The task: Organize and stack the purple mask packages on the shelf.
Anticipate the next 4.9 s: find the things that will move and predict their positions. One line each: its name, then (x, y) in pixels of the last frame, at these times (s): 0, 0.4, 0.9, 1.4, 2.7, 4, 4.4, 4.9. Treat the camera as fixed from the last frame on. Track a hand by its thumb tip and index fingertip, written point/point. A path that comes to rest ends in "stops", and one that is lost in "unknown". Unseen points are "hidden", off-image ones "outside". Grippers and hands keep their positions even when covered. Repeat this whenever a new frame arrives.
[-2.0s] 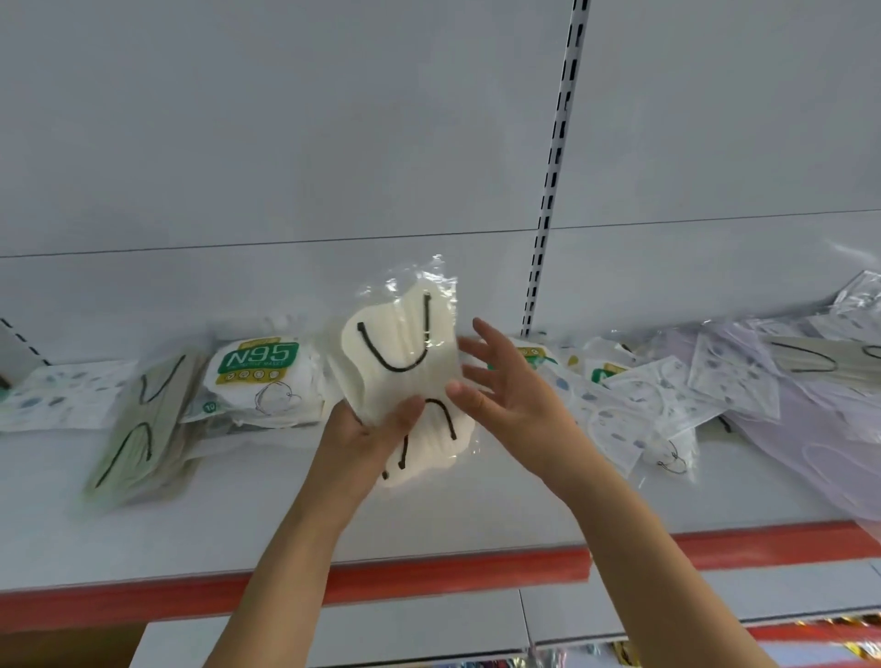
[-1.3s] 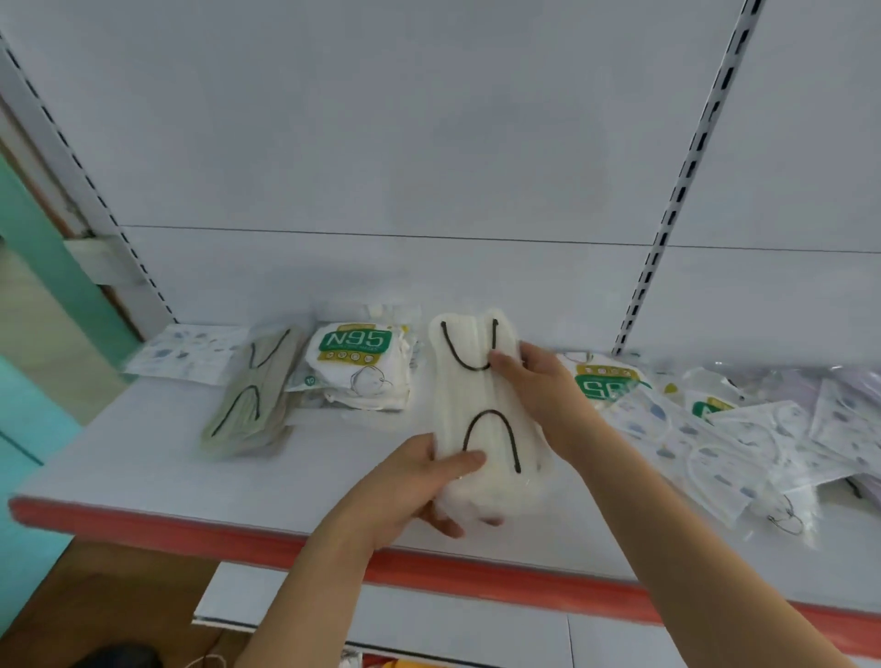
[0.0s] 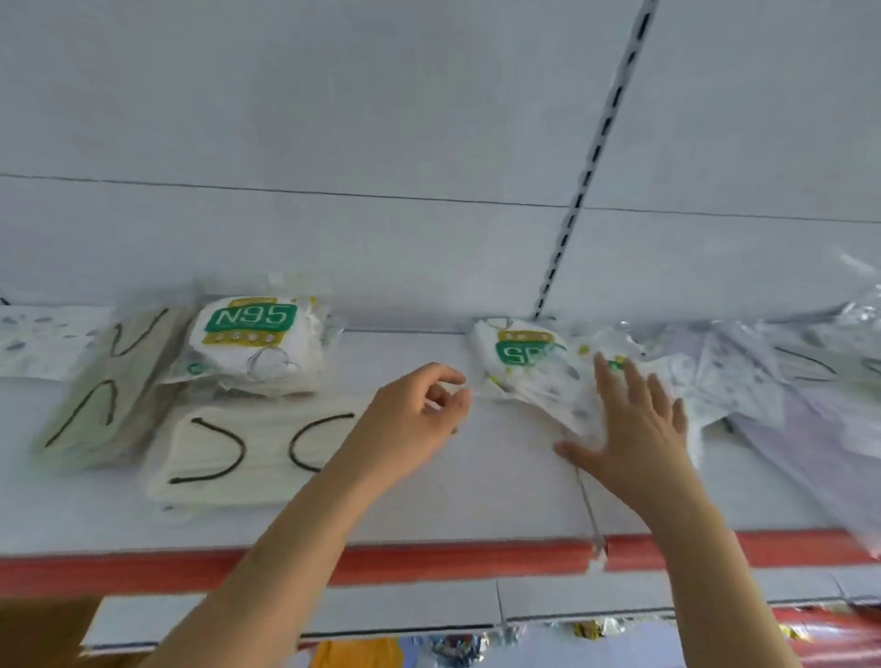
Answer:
patterned white mask packs: (571, 393) (581, 388) (534, 397) (582, 394) (551, 357) (41, 343) stops
N95 mask pack: (523, 353) (523, 353) (523, 353) (523, 353) (523, 353) (523, 353) (525, 359) (493, 305)
left hand: (466, 390)/(469, 389) (612, 381)/(611, 398) (555, 401)/(568, 390) (616, 368)/(618, 361) (567, 322)/(565, 317) (103, 258)/(96, 231) (480, 356)/(470, 345) (459, 299)/(440, 249)
right hand: (560, 437)/(596, 360) (585, 430)/(563, 393) (688, 407)/(679, 408) (725, 403)/(755, 356) (592, 376)/(597, 357) (306, 284)/(318, 256) (529, 337)/(567, 342) (514, 261)/(506, 266)

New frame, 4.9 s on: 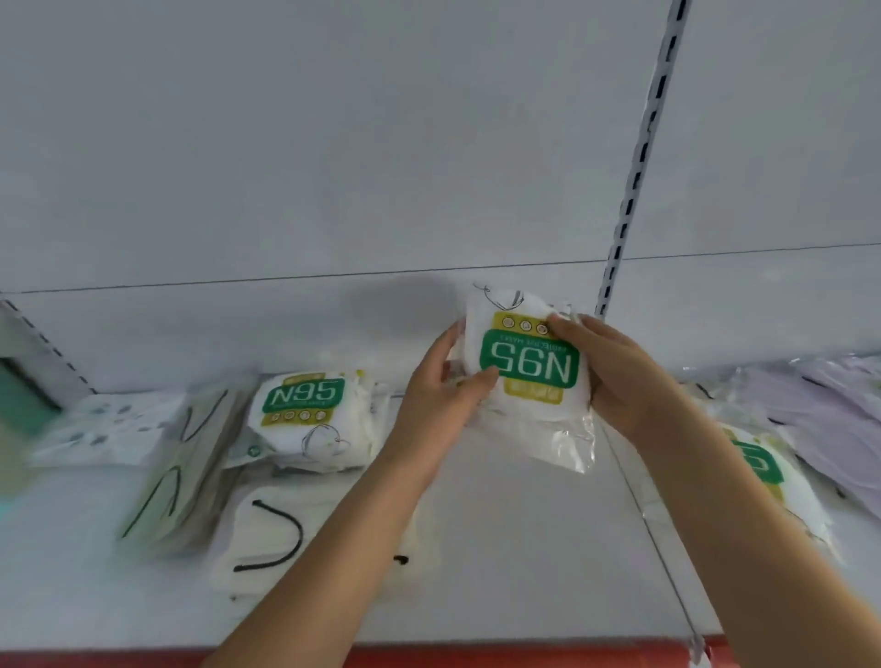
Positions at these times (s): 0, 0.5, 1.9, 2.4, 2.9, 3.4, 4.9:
N95 mask pack: (530, 368) (295, 390) (302, 446) stops
N95 mask pack: (764, 475) (764, 475) (307, 366) (306, 375) stops
purple mask packs: (819, 427) (819, 427) (819, 427) (819, 427) outside outside outside
left hand: (494, 367)/(471, 318) (274, 396)/(252, 364) (265, 388)/(238, 378) (510, 368)/(504, 345) (788, 455)/(786, 438) (756, 443)/(768, 451) (735, 424)/(731, 415)
right hand: (548, 323)/(540, 326) (333, 365)/(359, 350) (335, 348)/(367, 323) (628, 364)/(663, 337) outside outside outside

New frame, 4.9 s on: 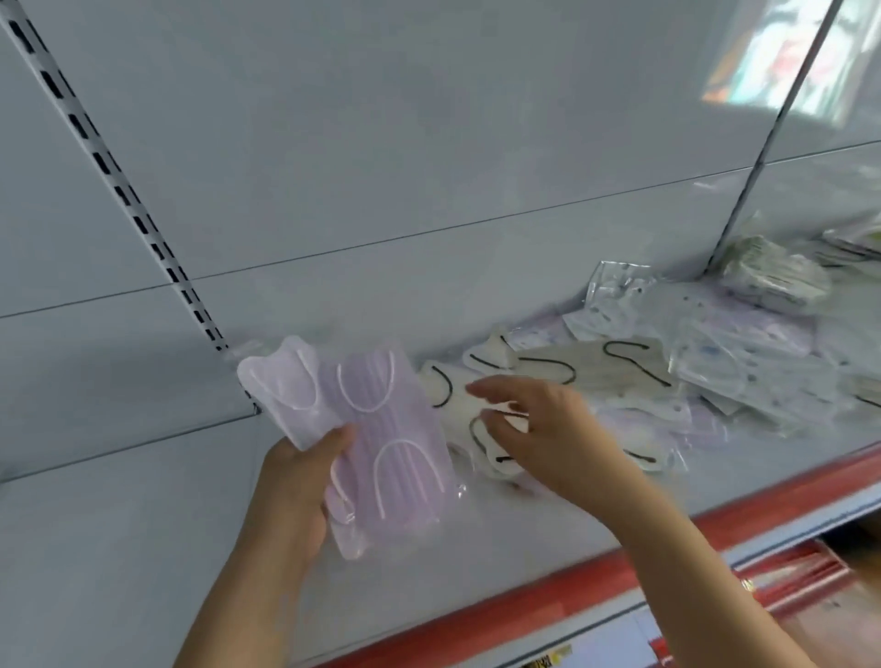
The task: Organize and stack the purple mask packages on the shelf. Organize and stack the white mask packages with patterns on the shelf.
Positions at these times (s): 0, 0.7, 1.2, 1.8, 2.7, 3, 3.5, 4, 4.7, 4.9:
purple mask packs: (358, 441) (440, 441) (468, 422) (435, 457) (332, 474) (322, 440) outside (1, 544) (77, 541) (77, 541)
left hand: (353, 434)/(355, 424) (428, 427)/(435, 413) (451, 396)/(446, 380) (415, 418)/(442, 417) (355, 473)/(340, 433) (344, 498)/(338, 478) outside outside outside/(3, 553) (222, 509)/(233, 479)
right hand: (486, 413)/(468, 390) (615, 392)/(617, 403) (597, 375)/(594, 385) (527, 421)/(531, 429) (362, 460)/(380, 345) (325, 437)/(325, 399) (47, 524)/(30, 512) (48, 453)/(42, 455) (118, 448)/(174, 414) (327, 466)/(359, 418)

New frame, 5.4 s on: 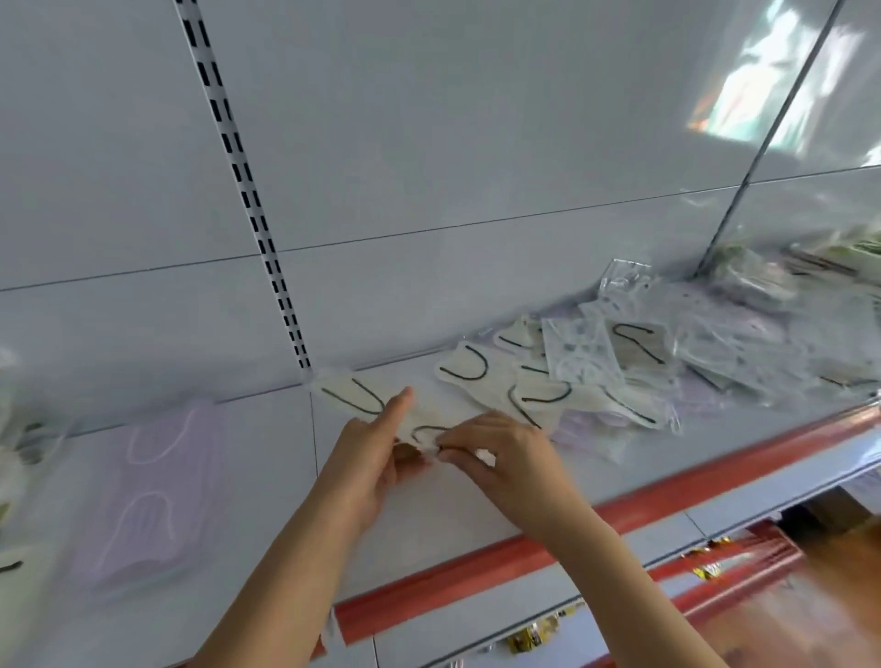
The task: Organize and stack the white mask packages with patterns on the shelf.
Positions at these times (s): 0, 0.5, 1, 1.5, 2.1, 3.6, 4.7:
gray mask pack with black loops: (392, 417) (426, 430) (448, 421) (448, 375) (447, 394) outside hidden
gray mask pack with black loops: (636, 344) (636, 344) (636, 344) (622, 304) (447, 388) outside hidden
patterned white mask packs: (581, 350) (581, 350) (581, 350) (581, 350) hidden hidden (537, 324)
left hand: (411, 395)/(424, 423) (431, 419)/(433, 411) (451, 406)/(457, 401) (444, 346)/(423, 326) (437, 387)/(443, 367) outside (509, 362)/(486, 360)
right hand: (440, 446)/(437, 443) (563, 373)/(611, 346) (609, 347)/(651, 321) (678, 231)/(669, 222) (460, 315)/(455, 314) outside (567, 352)/(572, 360)

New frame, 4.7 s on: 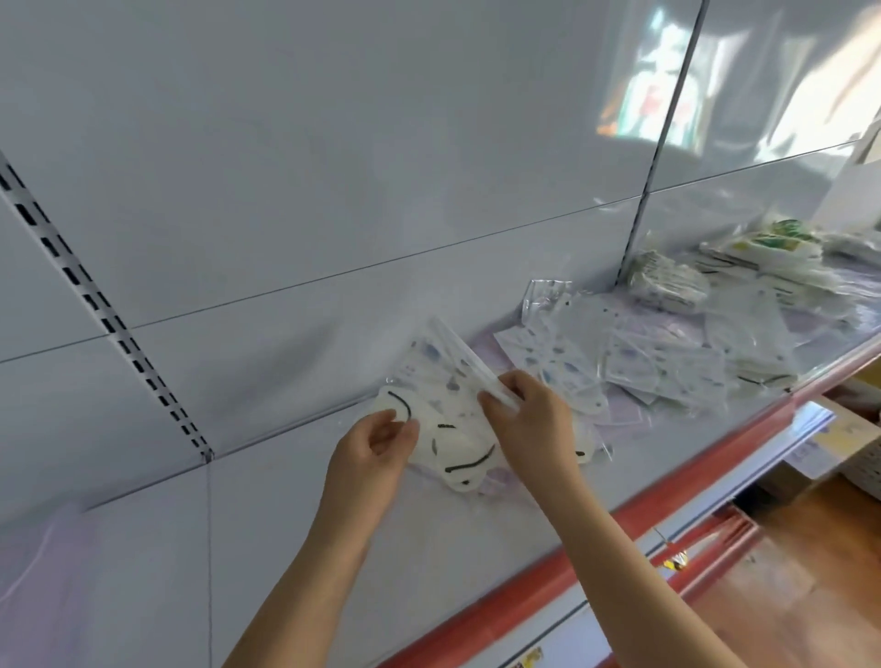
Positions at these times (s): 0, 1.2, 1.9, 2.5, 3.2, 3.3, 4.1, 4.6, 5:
patterned white mask packs: (454, 365) (518, 370) (558, 363) (407, 430) outside outside outside hidden hidden
left hand: (422, 417)/(402, 413) (488, 366)/(487, 360) (479, 349)/(504, 349) (365, 432)/(332, 404) outside outside outside (139, 427)/(156, 398) (416, 429)/(414, 413)
right hand: (487, 393)/(492, 401) (608, 356)/(647, 309) (569, 371)/(579, 377) (453, 446)/(464, 443) outside/(63, 551) outside outside (278, 503)/(316, 459) (484, 433)/(506, 440)

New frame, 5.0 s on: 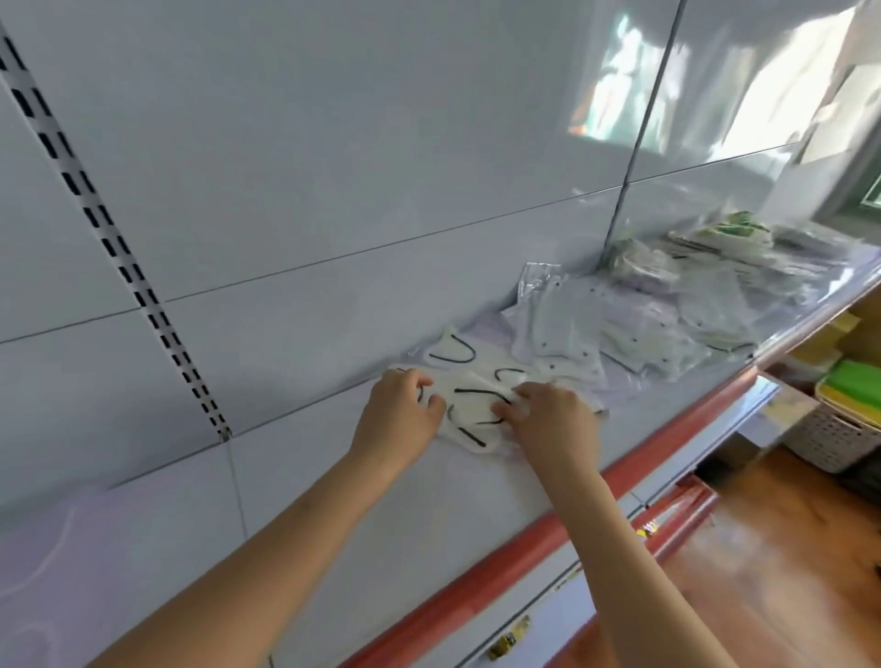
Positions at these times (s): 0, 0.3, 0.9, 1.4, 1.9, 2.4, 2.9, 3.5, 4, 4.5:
white mask packs with black loops: (465, 410) (475, 361) (422, 414) (512, 399) (564, 379) (588, 376) (512, 396) (585, 364) (588, 369) (618, 349)
pair of gray mask packs: hidden hidden hidden hidden (602, 357) (593, 328) (532, 364) (585, 333) hidden hidden
left hand: (435, 397)/(429, 384) (450, 364)/(452, 362) (311, 439)/(314, 432) (373, 404)/(375, 403) (420, 392)/(423, 383) (453, 389)/(451, 380) (371, 407)/(367, 397) (430, 373)/(423, 362) (452, 376)/(438, 365) (466, 359)/(464, 353)
right hand: (497, 399)/(516, 406) (467, 361)/(445, 388) (449, 370)/(449, 374) (494, 374)/(500, 383) (472, 411)/(445, 390) (578, 319)/(589, 346) (545, 376)/(530, 351) (568, 348)/(575, 363) (591, 332)/(577, 347) (557, 351)/(535, 370)

